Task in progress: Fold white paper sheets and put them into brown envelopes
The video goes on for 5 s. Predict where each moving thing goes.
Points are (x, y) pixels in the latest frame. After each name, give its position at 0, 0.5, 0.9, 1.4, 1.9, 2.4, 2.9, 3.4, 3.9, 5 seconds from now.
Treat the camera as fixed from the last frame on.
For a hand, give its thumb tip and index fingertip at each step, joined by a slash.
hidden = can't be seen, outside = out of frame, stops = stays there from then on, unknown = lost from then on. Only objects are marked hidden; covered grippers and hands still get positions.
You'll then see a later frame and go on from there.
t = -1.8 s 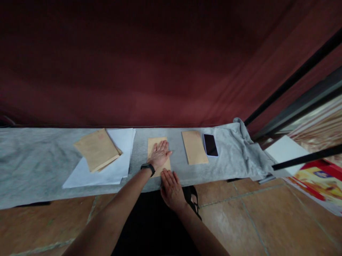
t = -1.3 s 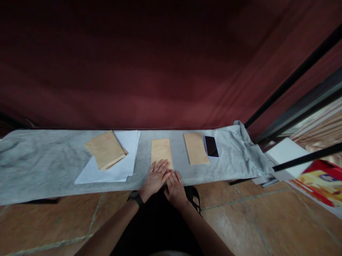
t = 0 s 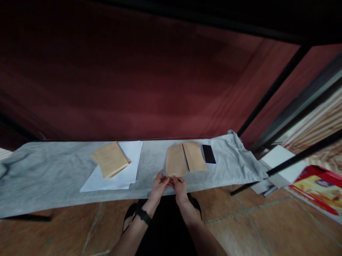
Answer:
brown envelope: (176, 161) (170, 164) (169, 163) (169, 161) (169, 161) (168, 160) (168, 162) (168, 161) (168, 163) (169, 158)
left hand: (170, 177)/(164, 171) (164, 180)/(163, 174) (164, 179)/(163, 174) (174, 165)/(175, 158) (176, 165)/(178, 158) (175, 177)/(178, 168) (169, 196)/(173, 180) (167, 197)/(171, 181) (162, 196)/(164, 180) (163, 196)/(166, 182)
right hand: (173, 174)/(172, 180) (170, 177)/(168, 181) (176, 183)/(174, 175) (175, 185)/(173, 176) (174, 185)/(172, 176) (175, 186)/(173, 178) (178, 188)/(176, 177) (170, 185)/(170, 175) (177, 184)/(177, 175) (160, 167)/(162, 159)

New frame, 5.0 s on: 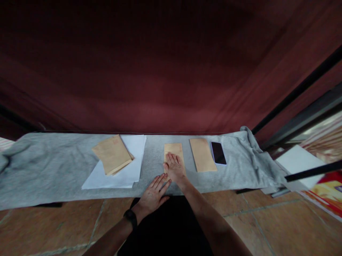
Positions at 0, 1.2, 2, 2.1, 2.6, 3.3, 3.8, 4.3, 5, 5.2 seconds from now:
brown envelope: (174, 156) (165, 154) (166, 161) (166, 159) (166, 160) (166, 162) (165, 163) (166, 164) (175, 157) (175, 163)
left hand: (168, 196)/(171, 182) (168, 170)/(171, 173) (176, 175)/(177, 168) (176, 170)/(176, 162) (178, 164)/(178, 156) (171, 196)/(173, 180) (167, 198)/(169, 182) (161, 186)/(161, 177) (174, 175)/(169, 168) (174, 180)/(168, 169)
right hand: (165, 164)/(167, 155) (182, 165)/(177, 159) (174, 190)/(172, 180) (175, 190)/(172, 180) (176, 189)/(172, 179) (176, 191)/(173, 180) (175, 193)/(175, 179) (173, 192)/(174, 178) (177, 175)/(174, 179) (175, 180)/(174, 183)

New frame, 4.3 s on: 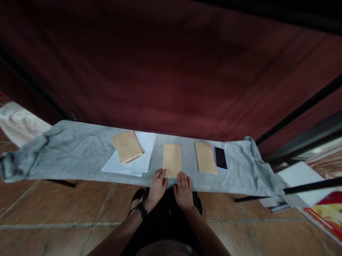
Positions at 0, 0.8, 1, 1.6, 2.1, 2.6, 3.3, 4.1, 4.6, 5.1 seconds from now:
brown envelope: (172, 160) (181, 155) (180, 160) (176, 160) (176, 160) (176, 160) (176, 160) (200, 152) (207, 157) (206, 157)
left hand: (166, 179)/(167, 171) (179, 171)/(174, 164) (178, 175)/(173, 166) (169, 174)/(170, 165) (173, 178)/(178, 169) (178, 190)/(180, 176) (174, 179)/(177, 175) (168, 174)/(170, 170) (168, 176)/(171, 173) (168, 176)/(171, 173)
right hand: (176, 185)/(178, 174) (182, 171)/(178, 174) (179, 174)/(178, 177) (179, 182)/(178, 173) (180, 185)/(180, 174) (183, 188)/(183, 176) (184, 174)/(185, 173) (200, 168)/(201, 172) (210, 169)/(210, 173) (206, 166)/(203, 169)

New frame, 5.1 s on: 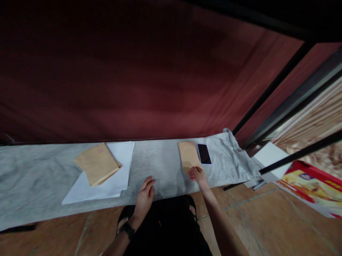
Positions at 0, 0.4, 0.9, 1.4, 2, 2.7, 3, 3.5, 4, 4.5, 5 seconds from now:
white paper sheet: (112, 180) (112, 180) (112, 180) (112, 180) (112, 180) (112, 180) (112, 180) (112, 180) (112, 180) (111, 181) (122, 167)
left hand: (152, 188)/(156, 183) (151, 188)/(156, 183) (152, 189)/(156, 182) (158, 185)/(162, 179) (186, 175)/(188, 168) (184, 173)/(187, 169) (140, 176)/(138, 167) (103, 182)/(104, 182) (100, 181)/(101, 182) (101, 185)/(102, 179) (101, 195)/(94, 184)
right hand: (191, 166)/(189, 170) (178, 158)/(175, 158) (182, 163)/(179, 157) (189, 166)/(187, 159) (200, 172)/(201, 167) (201, 172)/(202, 168) (182, 184)/(181, 175) (177, 184)/(175, 175) (152, 182)/(149, 178) (122, 185)/(120, 186) (140, 176)/(140, 178)

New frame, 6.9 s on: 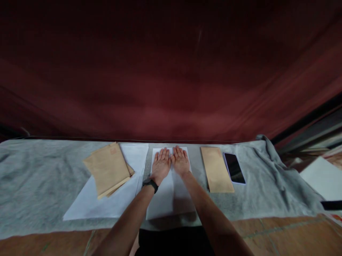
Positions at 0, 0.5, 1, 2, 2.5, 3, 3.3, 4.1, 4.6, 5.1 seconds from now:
left hand: (169, 159)/(169, 151) (172, 182)/(172, 169) (163, 214)/(160, 194) (150, 217)/(164, 203) (170, 205)/(172, 187) (167, 201)/(163, 185) (162, 200)/(153, 186) (171, 189)/(170, 174) (160, 188)/(152, 177) (172, 174)/(172, 163)
right hand: (172, 156)/(173, 149) (179, 179)/(179, 167) (190, 203)/(194, 188) (190, 215)/(190, 199) (173, 198)/(174, 183) (179, 195)/(184, 180) (188, 197)/(195, 182) (174, 189)/(176, 175) (184, 187)/(193, 175) (173, 174)/(173, 164)

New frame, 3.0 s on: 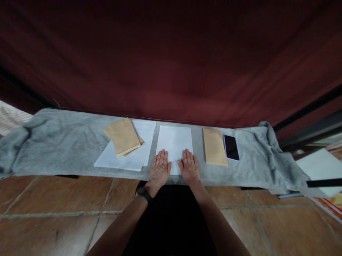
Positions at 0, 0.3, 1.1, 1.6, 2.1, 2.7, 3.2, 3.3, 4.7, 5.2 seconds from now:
left hand: (169, 164)/(167, 153) (165, 163)/(159, 152) (173, 157)/(173, 147) (164, 155)/(158, 146) (174, 147)/(175, 138) (167, 143)/(161, 136) (172, 140)/(169, 133) (174, 139)/(172, 132) (168, 143)/(165, 135) (168, 163)/(165, 153)
right hand: (180, 162)/(184, 151) (186, 163)/(193, 154) (175, 157)/(178, 148) (184, 156)/(193, 149) (176, 146)/(176, 139) (183, 144)/(190, 138) (181, 140)/(184, 134) (179, 138)/(180, 132) (187, 141)/(193, 135) (180, 163)/(184, 153)

